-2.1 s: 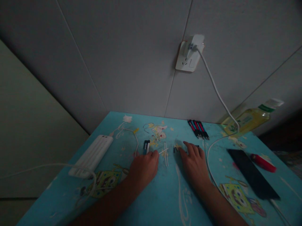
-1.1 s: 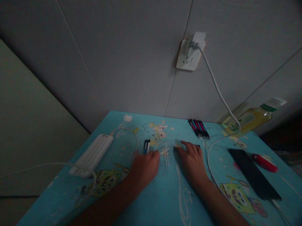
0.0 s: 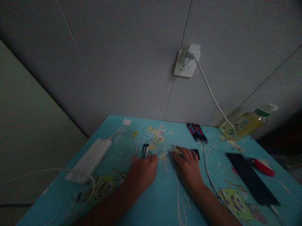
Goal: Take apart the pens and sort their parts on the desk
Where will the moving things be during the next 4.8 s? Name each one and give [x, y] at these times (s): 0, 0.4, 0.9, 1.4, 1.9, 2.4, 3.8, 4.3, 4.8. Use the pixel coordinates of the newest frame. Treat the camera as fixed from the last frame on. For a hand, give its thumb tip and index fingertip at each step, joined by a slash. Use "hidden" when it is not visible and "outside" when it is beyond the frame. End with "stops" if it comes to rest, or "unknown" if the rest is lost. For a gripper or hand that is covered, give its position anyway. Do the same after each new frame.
white pen refill: [162, 155] [163, 156] [170, 156] [168, 153] [168, 156] [168, 156] stops
left hand: [155, 161]/[155, 164] [155, 161]/[155, 164] [162, 166]/[165, 163] [163, 170]/[165, 162] [163, 169]/[167, 164] [162, 170]/[167, 166] [162, 169]/[167, 168] [162, 169]/[167, 170] [163, 174]/[172, 158]
right hand: [177, 159]/[171, 153] [177, 157]/[173, 153] [170, 167]/[164, 157] [171, 163]/[166, 157] [173, 169]/[168, 165] [174, 170]/[170, 168] [169, 176]/[163, 172] [169, 176]/[164, 175] [166, 178]/[164, 176]

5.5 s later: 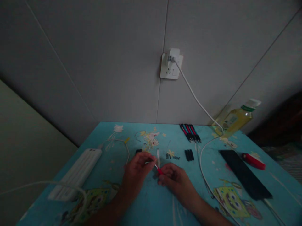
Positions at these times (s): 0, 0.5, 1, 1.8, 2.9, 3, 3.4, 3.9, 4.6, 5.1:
red pen barrel: [159, 169] [139, 158] hidden hidden hidden hidden hidden hidden [133, 161] [133, 161]
pink and black pen: [184, 132] [184, 132] [184, 132] [184, 132] [184, 132] [184, 132] [185, 132] [181, 136] [165, 177] [162, 179]
left hand: [154, 161]/[152, 158] [137, 147]/[137, 143] [137, 148]/[138, 146] [139, 151]/[139, 151] [140, 152]/[140, 154] [140, 152]/[140, 153] [139, 152]/[141, 152] [146, 162]/[155, 154] [161, 180]/[164, 176] [160, 182]/[160, 183]
right hand: [160, 175]/[160, 173] [161, 173]/[158, 173] [159, 157]/[158, 156] [153, 148]/[150, 145] [179, 145]/[177, 143] [189, 144]/[187, 144] [190, 140]/[192, 141] [191, 146]/[190, 147] [169, 175]/[170, 186] [168, 178]/[167, 185]

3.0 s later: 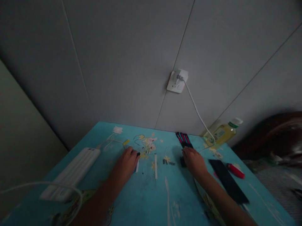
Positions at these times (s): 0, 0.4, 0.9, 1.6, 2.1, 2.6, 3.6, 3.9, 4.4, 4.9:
pink and black pen: [180, 139] [181, 140] [179, 143] [163, 180] [161, 182] [162, 180] [163, 178] [158, 175] [158, 176] [159, 177]
small metal pen tip: hidden hidden [193, 158] hidden hidden hidden hidden [180, 163] [174, 163] [175, 161]
left hand: [139, 155]/[139, 156] [139, 155]/[139, 156] [147, 164]/[156, 157] [159, 183]/[162, 179] [158, 186]/[157, 187] [160, 185]/[160, 183] [160, 182]/[165, 173] [159, 180]/[164, 169] [159, 181]/[164, 168] [160, 182]/[164, 171]
right hand: [184, 152]/[182, 151] [185, 148]/[187, 149] [187, 152]/[185, 154] [167, 179]/[167, 190] [166, 182]/[165, 189] [168, 181]/[163, 179] [170, 183]/[166, 181] [181, 167]/[179, 164] [177, 167]/[175, 165] [178, 165]/[176, 164]

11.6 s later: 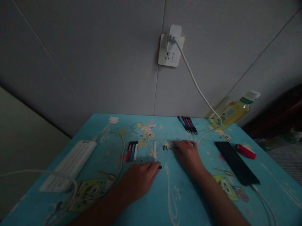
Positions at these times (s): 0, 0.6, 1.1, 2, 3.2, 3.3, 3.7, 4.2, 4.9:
right hand: [176, 148]/[172, 142] [175, 149]/[171, 145] [173, 148]/[171, 147] [162, 164]/[160, 165] [174, 149]/[172, 147] [175, 149]/[173, 147] [176, 152]/[173, 148] [175, 149]/[173, 146] [176, 149]/[173, 146]

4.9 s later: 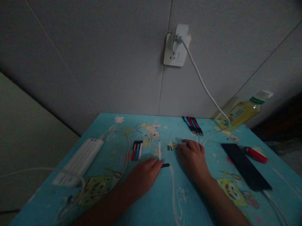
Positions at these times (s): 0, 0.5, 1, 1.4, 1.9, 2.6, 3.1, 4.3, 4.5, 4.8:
pink and black pen: [162, 166] [162, 165] [162, 165] [162, 165] [161, 167] [160, 167] [160, 166] [153, 157] [153, 157] [159, 165]
left hand: [158, 169]/[164, 164] [158, 169]/[164, 165] [159, 169]/[164, 166] [162, 168]/[162, 168] [161, 171]/[159, 172] [159, 170]/[158, 170] [159, 168]/[161, 166] [154, 159]/[155, 160] [154, 159]/[155, 161] [160, 167]/[160, 170]
right hand: [181, 149]/[177, 146] [180, 149]/[178, 148] [180, 149]/[177, 146] [167, 168]/[163, 168] [166, 169]/[164, 168] [166, 169]/[164, 168] [167, 169]/[163, 163] [172, 164]/[168, 162] [170, 168]/[166, 166] [166, 170]/[163, 168]

